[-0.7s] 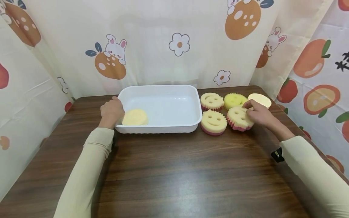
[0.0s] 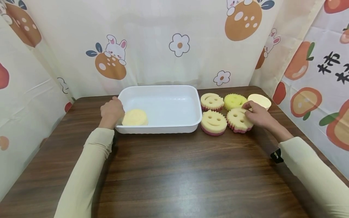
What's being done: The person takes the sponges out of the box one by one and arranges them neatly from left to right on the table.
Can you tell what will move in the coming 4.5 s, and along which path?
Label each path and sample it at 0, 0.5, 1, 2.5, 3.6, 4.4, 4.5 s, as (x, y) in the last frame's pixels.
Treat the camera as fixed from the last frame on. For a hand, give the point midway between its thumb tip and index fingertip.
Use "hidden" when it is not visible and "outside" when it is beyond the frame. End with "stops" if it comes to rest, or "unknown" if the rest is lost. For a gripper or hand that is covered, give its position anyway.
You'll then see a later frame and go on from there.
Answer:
yellow and pink smiley sponge: (239, 120) (239, 120) (232, 119) stops
right hand: (245, 109) (246, 108) (245, 102) (228, 98) (216, 91) (206, 87) (204, 87)

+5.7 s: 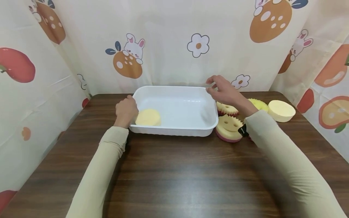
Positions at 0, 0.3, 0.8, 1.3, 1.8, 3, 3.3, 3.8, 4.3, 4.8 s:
right hand: (208, 85) (205, 84) (197, 80) (185, 80) (179, 80) (162, 90) (160, 91) (157, 95) (155, 97) (154, 99)

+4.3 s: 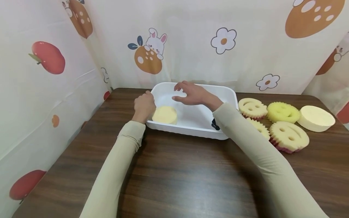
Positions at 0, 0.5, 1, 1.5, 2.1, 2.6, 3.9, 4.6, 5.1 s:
right hand: (174, 95) (173, 97) (170, 101) (168, 102) (163, 102) (162, 104) (163, 111) (164, 110) (166, 109)

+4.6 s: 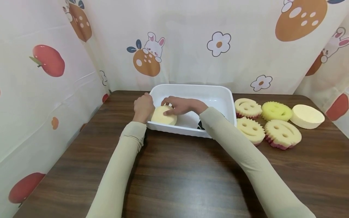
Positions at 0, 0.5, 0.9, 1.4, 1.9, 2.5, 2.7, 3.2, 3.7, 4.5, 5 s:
plain pale yellow round sponge: (164, 116) (165, 116) (170, 114) (174, 110) (177, 106) (181, 101) (183, 100) (191, 98) (198, 95) (215, 93) (228, 94)
right hand: (163, 111) (165, 109) (170, 104) (175, 99) (179, 95) (183, 90) (185, 89) (194, 86) (202, 83) (220, 80) (233, 80)

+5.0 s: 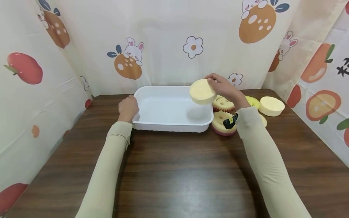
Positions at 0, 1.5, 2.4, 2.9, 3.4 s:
plain pale yellow round sponge: (203, 91) (240, 93) (263, 103) (274, 107) hidden
right hand: (207, 78) (248, 81) (274, 90) (286, 94) unknown

